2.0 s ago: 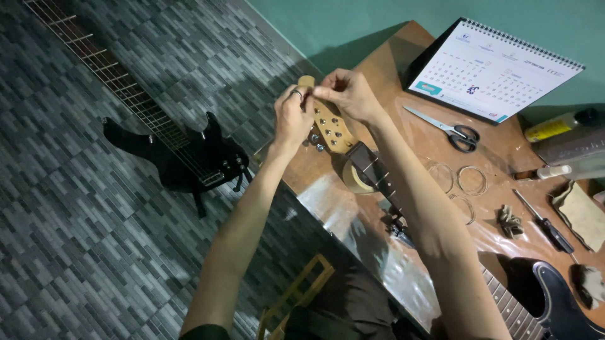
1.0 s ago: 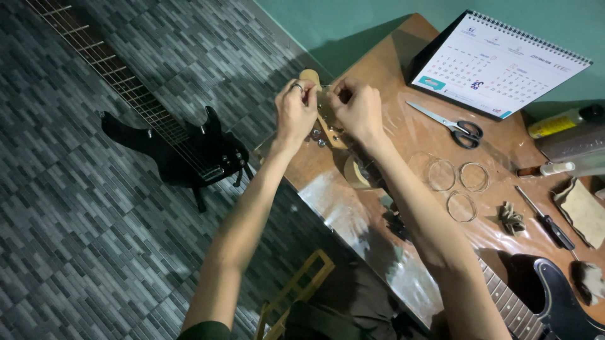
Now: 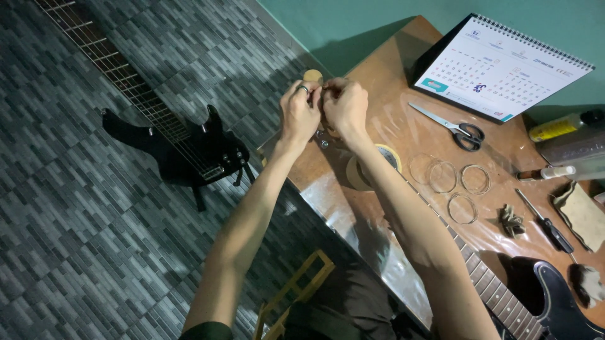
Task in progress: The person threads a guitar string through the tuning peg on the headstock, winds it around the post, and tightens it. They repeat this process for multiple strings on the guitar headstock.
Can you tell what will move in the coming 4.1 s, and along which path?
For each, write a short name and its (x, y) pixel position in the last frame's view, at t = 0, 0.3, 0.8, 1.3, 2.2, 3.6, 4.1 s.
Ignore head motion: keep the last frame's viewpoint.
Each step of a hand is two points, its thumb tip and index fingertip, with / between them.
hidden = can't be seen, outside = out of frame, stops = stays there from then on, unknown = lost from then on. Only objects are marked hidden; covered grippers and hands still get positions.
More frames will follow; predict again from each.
right hand: (329, 92)/(324, 86) (327, 90)/(324, 85) (326, 89)/(322, 75) (319, 102)/(323, 80) (330, 94)/(328, 91) stops

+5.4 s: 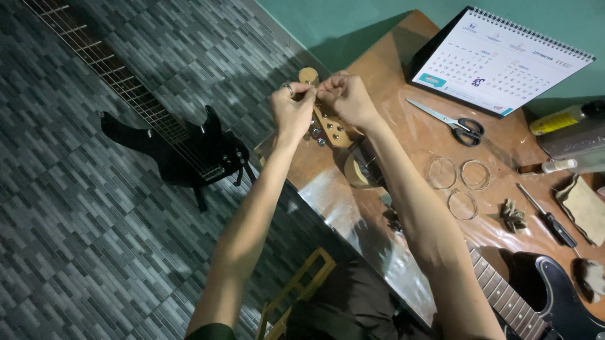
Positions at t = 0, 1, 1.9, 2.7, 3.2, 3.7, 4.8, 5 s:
right hand: (317, 94)/(317, 92) (311, 90)/(318, 84) (330, 83)/(327, 80) (322, 87)/(322, 78) (332, 78)/(327, 74) (321, 81)/(322, 82) (324, 76)/(322, 79) (317, 83)/(315, 85)

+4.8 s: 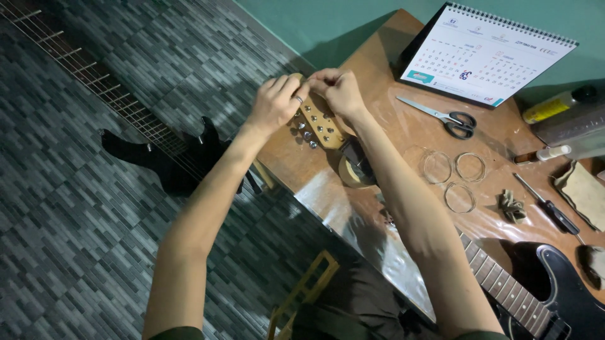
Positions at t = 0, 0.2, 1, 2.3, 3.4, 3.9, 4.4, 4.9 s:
left hand: (304, 89)/(307, 85) (299, 88)/(293, 90) (297, 89)/(293, 91) (312, 84)/(305, 87) (296, 86)/(290, 92) (298, 84)/(292, 88) (298, 88)/(296, 90) (299, 88)/(300, 90)
right hand: (311, 79)/(309, 82) (304, 86)/(303, 88) (304, 95)/(300, 93) (311, 80)/(309, 81) (300, 98)/(300, 87) (309, 91)/(307, 80) (302, 87)/(298, 85) (301, 90)/(301, 87)

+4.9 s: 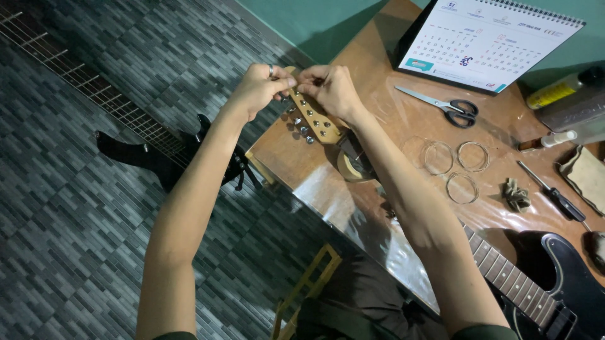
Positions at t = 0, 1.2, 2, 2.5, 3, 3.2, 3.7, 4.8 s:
left hand: (294, 84)/(296, 86) (296, 80)/(294, 78) (292, 81)/(290, 79) (297, 84)/(291, 86) (292, 91)/(283, 94) (288, 96)/(292, 95) (289, 90)/(285, 94) (290, 84)/(292, 84)

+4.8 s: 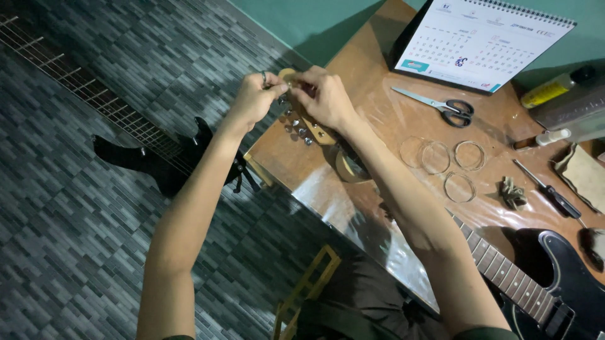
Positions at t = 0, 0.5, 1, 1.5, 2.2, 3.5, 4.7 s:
right hand: (292, 92)/(291, 82) (297, 77)/(295, 77) (293, 85)/(292, 91) (310, 82)/(298, 80) (302, 90)/(299, 83) (284, 88)/(289, 88) (300, 79)/(300, 83)

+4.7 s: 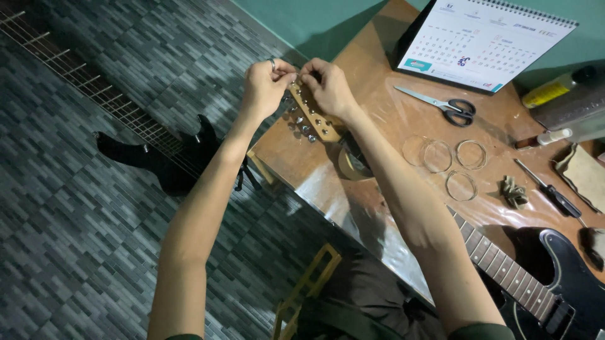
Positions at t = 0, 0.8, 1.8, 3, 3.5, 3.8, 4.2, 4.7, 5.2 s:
thin metal guitar string: (298, 76) (293, 84) (298, 81) (295, 87) (293, 86) (292, 85) (292, 88) (289, 88) (295, 81)
left hand: (296, 77)/(295, 75) (289, 89)/(287, 88) (293, 84)/(284, 91) (292, 91)/(294, 94) (287, 88)/(292, 90) (284, 85)/(284, 87) (284, 89)/(290, 90) (283, 89)/(287, 87) (291, 85)/(287, 78)
right hand: (303, 76)/(303, 79) (303, 80)/(301, 84) (311, 77)/(310, 79) (298, 82)/(301, 83) (298, 92)/(299, 91) (301, 88)/(300, 87) (297, 84)/(294, 86) (294, 88)/(290, 75) (305, 74)/(305, 77)

